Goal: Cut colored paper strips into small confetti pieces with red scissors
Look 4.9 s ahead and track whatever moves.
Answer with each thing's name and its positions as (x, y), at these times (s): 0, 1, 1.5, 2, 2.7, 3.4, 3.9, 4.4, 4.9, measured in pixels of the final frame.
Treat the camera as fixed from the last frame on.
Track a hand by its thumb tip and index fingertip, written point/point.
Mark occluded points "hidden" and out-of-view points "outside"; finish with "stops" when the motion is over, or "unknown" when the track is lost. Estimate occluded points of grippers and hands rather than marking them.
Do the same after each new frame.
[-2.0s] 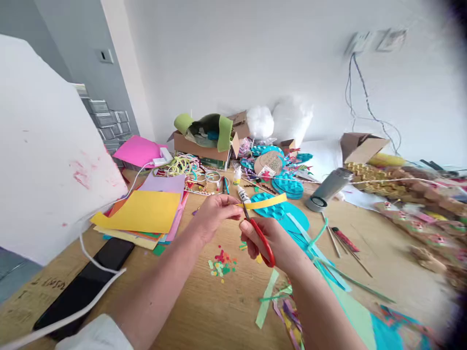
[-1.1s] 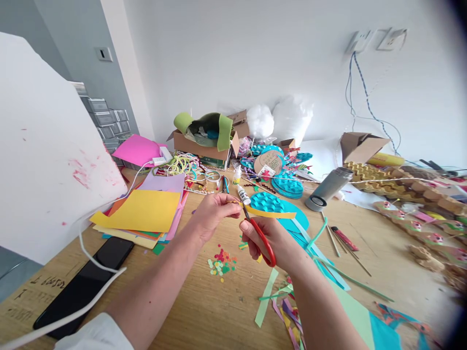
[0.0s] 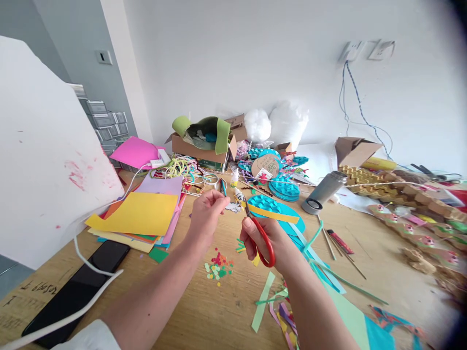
yellow paper strip: (274, 215) (242, 210) (242, 211) (242, 211) (242, 214) (242, 215) (240, 217) (240, 218) (238, 221)
left hand: (231, 197)/(226, 202) (240, 206)/(238, 210) (241, 208)/(239, 211) stops
right hand: (240, 217)/(242, 242) (231, 221)/(238, 242) (232, 223)/(240, 244) (232, 222)/(240, 244) (233, 226)/(242, 245) stops

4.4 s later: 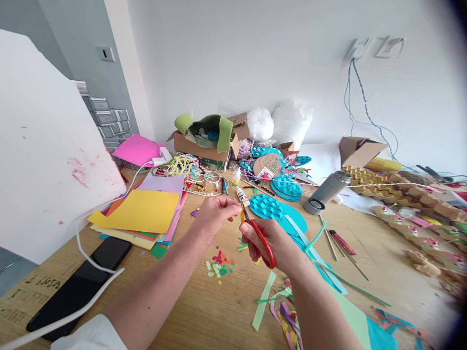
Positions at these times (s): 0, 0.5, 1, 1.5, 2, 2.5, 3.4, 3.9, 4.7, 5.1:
red-handled scissors: (257, 230) (257, 231) (257, 231) (257, 232) (257, 234) (257, 234) (266, 223) (277, 221) (255, 237) (259, 236)
yellow paper strip: (242, 217) (240, 220) (239, 220) (239, 220) (236, 219) (234, 223) (242, 205) (254, 217) (240, 229) (245, 230)
left hand: (243, 209)/(241, 213) (244, 209)/(243, 212) (243, 209)/(243, 211) (242, 208)/(241, 212) (241, 210)/(240, 216) (242, 213)/(241, 215) (239, 204)/(242, 204) (214, 240)/(218, 244) (241, 221)/(244, 225) (237, 232)/(241, 236)
right hand: (235, 226)/(244, 245) (235, 227)/(244, 244) (235, 228)/(247, 246) (234, 228)/(248, 246) (234, 231)/(248, 248) (233, 231)/(251, 248) (247, 217)/(250, 213) (254, 215)/(259, 214) (252, 237)/(246, 234) (251, 229)/(251, 230)

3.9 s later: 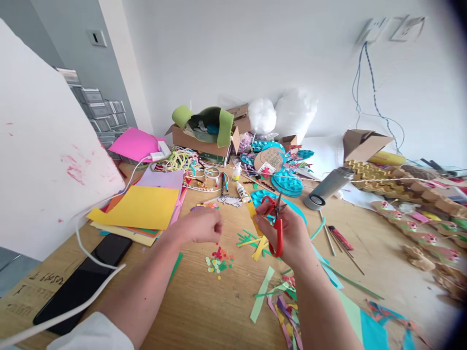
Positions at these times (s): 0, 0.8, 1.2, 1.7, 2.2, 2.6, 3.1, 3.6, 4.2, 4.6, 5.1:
red-handled scissors: (277, 222) (255, 236) (259, 237) (230, 247) (255, 224) (282, 230) (279, 223) (252, 237) (255, 231) stops
yellow paper strip: (254, 217) (240, 228) (244, 229) (213, 162) (208, 163) (234, 182) (236, 189) (222, 182) (224, 192) (226, 197) (226, 198)
left hand: (214, 238)/(217, 242) (240, 221)/(244, 224) (237, 232)/(241, 235) (216, 185)/(212, 183) (222, 191)/(219, 188) (247, 208)/(240, 207) (249, 210)/(240, 209) (238, 197)/(232, 197) (243, 207)/(238, 206) (245, 210)/(242, 211) (246, 209)/(243, 216)
right hand: (254, 216)/(259, 214) (251, 236)/(246, 233) (250, 229)/(251, 230) (229, 245)/(226, 246) (238, 216)/(242, 220) (251, 219)/(257, 214) (258, 208)/(260, 214) (230, 224)/(242, 248) (233, 219)/(241, 241) stops

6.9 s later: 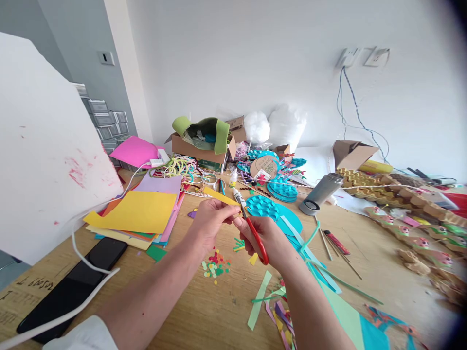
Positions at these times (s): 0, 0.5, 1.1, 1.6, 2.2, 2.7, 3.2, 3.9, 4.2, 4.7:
yellow paper strip: (220, 196) (224, 194) (228, 197) (230, 192) (234, 192) (236, 194) (242, 192) (248, 199) (253, 201) (258, 201)

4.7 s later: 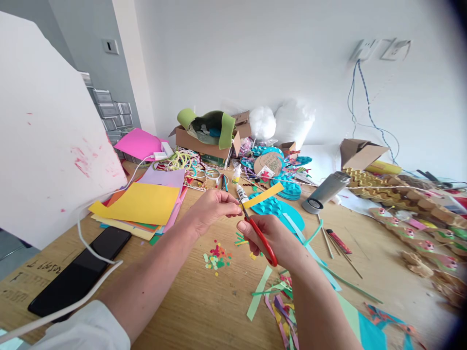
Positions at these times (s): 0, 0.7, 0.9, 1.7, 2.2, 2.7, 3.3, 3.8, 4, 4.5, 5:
yellow paper strip: (263, 196) (268, 210) (268, 213) (269, 218) (270, 218) (275, 214) (273, 217) stops
right hand: (234, 224)/(250, 242) (233, 226)/(251, 243) (232, 229)/(251, 243) (233, 224)/(248, 237) (233, 225)/(249, 242) (238, 214)/(249, 235) (234, 217)/(246, 237) stops

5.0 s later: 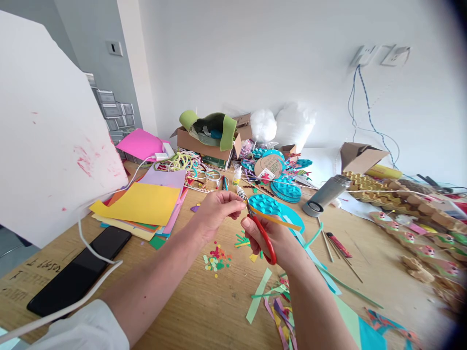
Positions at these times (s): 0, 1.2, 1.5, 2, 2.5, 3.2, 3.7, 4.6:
red-handled scissors: (260, 227) (260, 231) (260, 230) (260, 230) (260, 231) (260, 232) (256, 236) (252, 242)
yellow paper strip: (275, 220) (275, 222) (275, 222) (275, 222) (274, 221) (276, 222) (269, 224) (215, 179)
left hand: (247, 205)/(243, 209) (244, 207)/(242, 211) (244, 208)/(242, 209) (244, 209)/(242, 210) (243, 207)/(241, 209) (238, 215)/(236, 215) (218, 239)/(216, 245) (228, 188)/(223, 189)
right hand: (235, 221)/(247, 237) (234, 225)/(246, 237) (234, 226)/(248, 238) (235, 226)/(250, 242) (235, 226)/(254, 240) (235, 224)/(261, 239) (232, 226)/(261, 240) (230, 231)/(252, 249)

